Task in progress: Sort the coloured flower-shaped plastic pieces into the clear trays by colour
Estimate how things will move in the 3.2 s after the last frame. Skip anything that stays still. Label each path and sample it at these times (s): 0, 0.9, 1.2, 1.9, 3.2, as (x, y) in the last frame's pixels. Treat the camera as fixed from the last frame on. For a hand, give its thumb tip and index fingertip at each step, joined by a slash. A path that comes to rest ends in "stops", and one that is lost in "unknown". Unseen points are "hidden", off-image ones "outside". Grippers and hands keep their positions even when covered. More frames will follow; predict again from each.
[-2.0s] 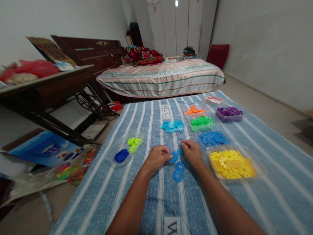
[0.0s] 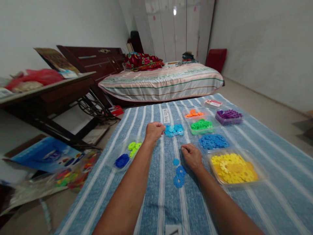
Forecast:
light blue flower piece: (176, 162) (177, 162) (171, 137) hidden hidden
left hand: (165, 127)/(165, 128) (176, 165)/(173, 164) (171, 138)/(168, 139) (180, 173)/(179, 170) (187, 148)/(185, 152)

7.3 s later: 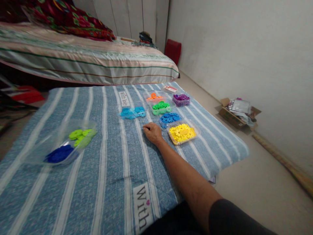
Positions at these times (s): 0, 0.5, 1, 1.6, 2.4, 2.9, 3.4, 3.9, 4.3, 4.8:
clear tray for dark blue and lime pieces: (64, 144) (64, 144) (64, 144) (64, 155) (72, 152) (84, 140) (82, 136) stops
clear tray for light blue pieces: (133, 113) (133, 113) (133, 113) (133, 113) (130, 118) (128, 121) (121, 127) (118, 130) (132, 107) (118, 105)
right hand: (144, 128)/(141, 129) (145, 129)/(141, 130) (143, 133)/(140, 135) (142, 134)/(141, 135) unknown

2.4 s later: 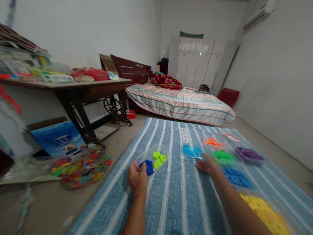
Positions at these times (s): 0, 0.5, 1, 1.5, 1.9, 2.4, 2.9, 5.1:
clear tray for dark blue and lime pieces: (152, 163) (162, 157) (164, 155) (164, 155) (164, 155) (164, 155) (174, 148) (166, 143)
clear tray for light blue pieces: (195, 153) (194, 155) (194, 161) (194, 164) (208, 147) (191, 139) stops
left hand: (143, 163)/(137, 161) (157, 162)/(150, 157) (175, 171)/(174, 170) (177, 168)/(177, 166) (184, 175)/(178, 166) (184, 184)/(185, 173) (181, 177)/(182, 171) (184, 174)/(181, 167)

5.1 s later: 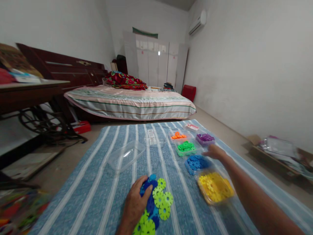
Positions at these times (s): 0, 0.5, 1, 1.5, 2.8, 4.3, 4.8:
clear tray for blue pieces: hidden (188, 161) (152, 167) (150, 161) (192, 166) stops
left hand: (151, 185)/(148, 177) (147, 181)/(148, 177) (132, 180)/(137, 172) (127, 180)/(138, 171) (128, 178)/(136, 174) (142, 180)/(142, 175) (143, 179)/(142, 175)

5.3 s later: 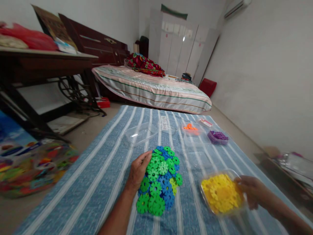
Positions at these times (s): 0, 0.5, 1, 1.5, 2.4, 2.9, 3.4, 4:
clear tray for yellow pieces: (223, 193) (168, 150) (161, 143) (171, 134) (222, 191) stops
clear tray for orange pieces: (190, 129) (190, 129) (190, 129) (190, 129) (190, 129) (189, 127) (196, 119) (164, 142)
left hand: (151, 155)/(153, 152) (144, 154)/(150, 149) (144, 152)/(148, 148) (146, 152)/(149, 148) (150, 155)/(148, 150) (147, 157)/(146, 154) (146, 156)/(146, 154) (145, 152)/(147, 149)
right hand: (233, 182)/(233, 188) (188, 144)/(183, 137) (179, 138)/(175, 131) (189, 135)/(185, 125) (229, 166)/(233, 166) (197, 125)/(200, 124) (205, 117)/(206, 118) (175, 129)/(173, 130)

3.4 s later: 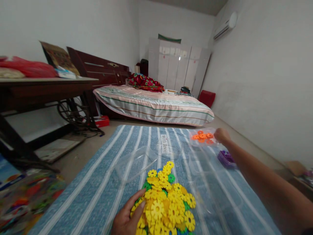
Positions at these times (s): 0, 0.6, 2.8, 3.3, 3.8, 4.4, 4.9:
clear tray for orange pieces: (203, 138) (166, 183) (199, 151) stops
clear tray for purple pieces: (226, 159) (226, 159) hidden (172, 173) (161, 173) (211, 143) (245, 176)
left hand: (144, 201)/(144, 193) (140, 200)/(145, 188) (146, 201)/(145, 191) (143, 199)/(145, 190) (140, 200)/(141, 185) (147, 203)/(146, 192) (142, 201)/(142, 195)
right hand: (213, 133)/(214, 135) (180, 161)/(178, 160) unknown

